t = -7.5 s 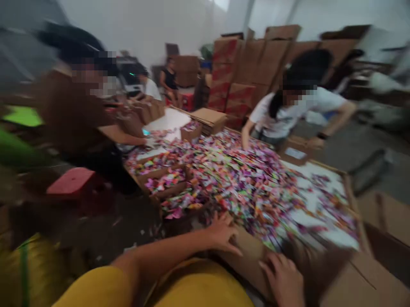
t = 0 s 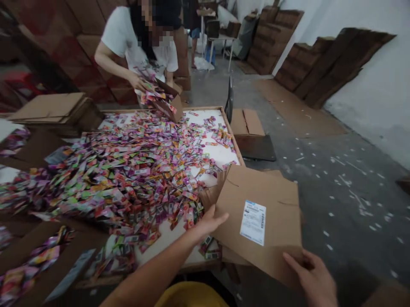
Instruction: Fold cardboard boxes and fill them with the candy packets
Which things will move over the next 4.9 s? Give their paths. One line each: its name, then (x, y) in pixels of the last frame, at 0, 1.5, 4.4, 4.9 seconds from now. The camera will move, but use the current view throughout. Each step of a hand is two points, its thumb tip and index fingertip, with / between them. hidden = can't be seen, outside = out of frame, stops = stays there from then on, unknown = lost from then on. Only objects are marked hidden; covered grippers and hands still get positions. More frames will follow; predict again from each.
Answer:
small cardboard box: (259, 219) (150, 277) hidden hidden
left hand: (228, 213)/(226, 207) (133, 264)/(141, 243) unknown
right hand: (284, 249)/(297, 247) (177, 248)/(187, 228) (147, 203)/(148, 203) (157, 214)/(161, 179)

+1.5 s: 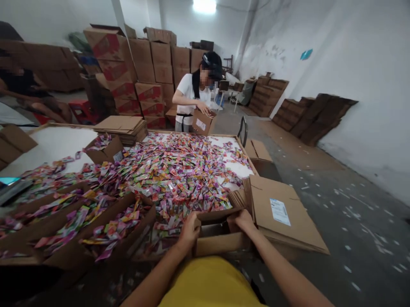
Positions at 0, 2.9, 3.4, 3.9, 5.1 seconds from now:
small cardboard box: (218, 233) hidden hidden (194, 191) (126, 217)
bunch of candy packets: hidden (191, 190) (199, 189) (193, 192) hidden
right hand: (230, 221)/(233, 211) (201, 191)/(200, 192) (218, 192)/(216, 172) (194, 203)/(194, 201) (147, 215)/(146, 221)

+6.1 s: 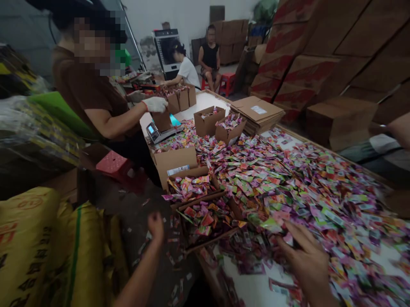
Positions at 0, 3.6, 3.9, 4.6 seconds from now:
right hand: (273, 237)/(269, 224) outside outside outside

